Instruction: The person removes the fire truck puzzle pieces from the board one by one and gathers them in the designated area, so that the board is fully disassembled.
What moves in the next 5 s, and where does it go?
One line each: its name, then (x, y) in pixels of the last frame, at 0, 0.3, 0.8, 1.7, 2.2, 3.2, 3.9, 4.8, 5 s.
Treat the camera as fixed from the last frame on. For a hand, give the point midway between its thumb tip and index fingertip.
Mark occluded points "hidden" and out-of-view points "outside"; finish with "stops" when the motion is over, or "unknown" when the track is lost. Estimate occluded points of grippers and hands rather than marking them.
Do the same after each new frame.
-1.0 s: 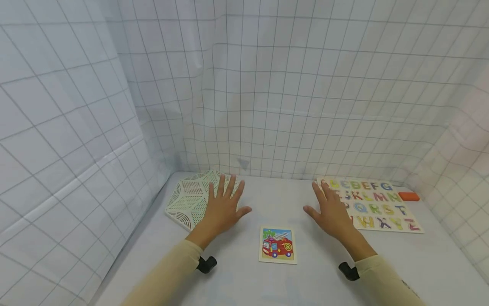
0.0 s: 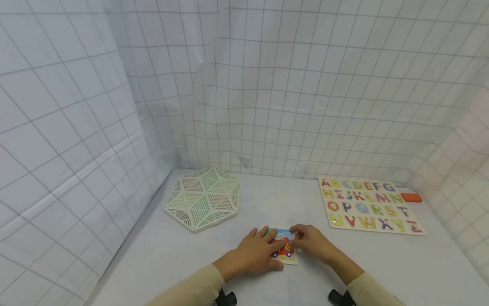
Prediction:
blue sky corner puzzle piece with ladder and red tab: (287, 235) (287, 235) (287, 235) (286, 235) (285, 232) (285, 233) (301, 228) (349, 244) (348, 244)
right hand: (281, 238) (281, 236) (281, 233) (282, 230) (279, 227) (279, 233) (294, 228) (343, 244) (343, 244)

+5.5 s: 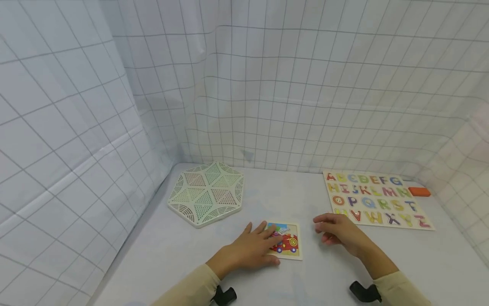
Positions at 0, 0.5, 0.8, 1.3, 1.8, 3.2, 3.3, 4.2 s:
blue sky edge puzzle piece with green tab: (282, 228) (282, 228) (282, 228) (282, 228) (288, 226) (335, 234) stops
right hand: (307, 224) (280, 227) (278, 228) (279, 228) (286, 227) (330, 230) (322, 227) (269, 229)

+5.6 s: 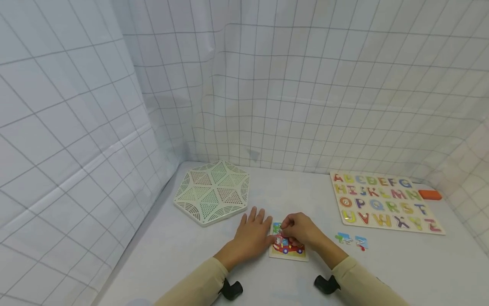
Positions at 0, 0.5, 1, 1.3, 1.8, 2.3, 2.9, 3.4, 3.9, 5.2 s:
corner puzzle piece with green tree: (277, 229) (278, 228) (291, 230) (292, 231) (296, 230) (329, 231) (323, 233) stops
right hand: (273, 231) (274, 230) (287, 232) (288, 234) (294, 233) (326, 234) (318, 220) (294, 233) (293, 236) (298, 231)

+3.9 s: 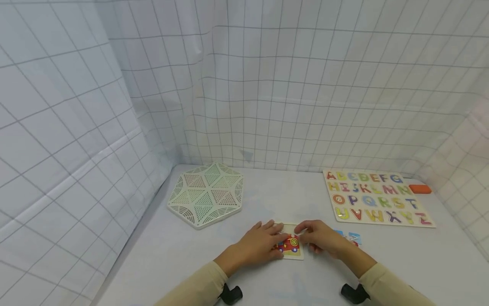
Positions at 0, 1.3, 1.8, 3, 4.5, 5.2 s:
red puzzle piece with yellow hose reel: (293, 241) (296, 238) (358, 235) (360, 253) stops
left hand: (279, 246) (282, 259) (281, 259) (281, 258) (273, 259) (273, 260)
right hand: (288, 235) (293, 230) (351, 231) (345, 231) (278, 230) (277, 236)

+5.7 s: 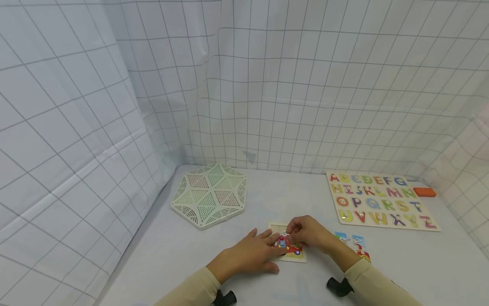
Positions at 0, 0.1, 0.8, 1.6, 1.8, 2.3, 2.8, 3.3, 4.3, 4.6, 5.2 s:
red center puzzle piece with blue window: (285, 241) (285, 240) (301, 232) (345, 252) stops
puzzle piece with red and white truck windshield: hidden hidden (278, 240) (278, 240) (278, 240) (278, 240) (278, 240) (278, 239) (300, 233) (323, 237) (326, 249)
right hand: (279, 236) (279, 237) (296, 227) (337, 248) (339, 247) (310, 234) (274, 239) (272, 241) (295, 233) (318, 239) (324, 248)

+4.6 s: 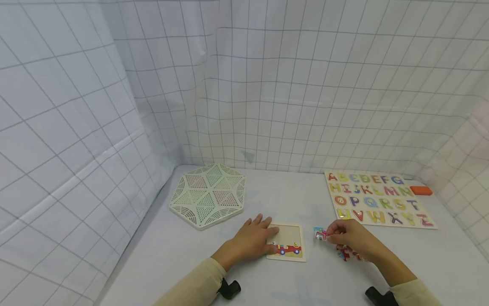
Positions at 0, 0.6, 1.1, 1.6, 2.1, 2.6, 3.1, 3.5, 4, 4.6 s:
puzzle piece with red and white truck windshield: (322, 235) (324, 248) hidden hidden hidden hidden hidden (326, 248) stops
yellow corner puzzle piece with rear wheel: (296, 252) (296, 252) (296, 252) (296, 252) (296, 250) (297, 250) (324, 251) (368, 267) (370, 274) (368, 276)
right hand: (317, 237) (322, 247) (293, 244) (285, 248) (287, 246) (287, 244) (316, 244) (357, 258) (359, 265) (326, 241)

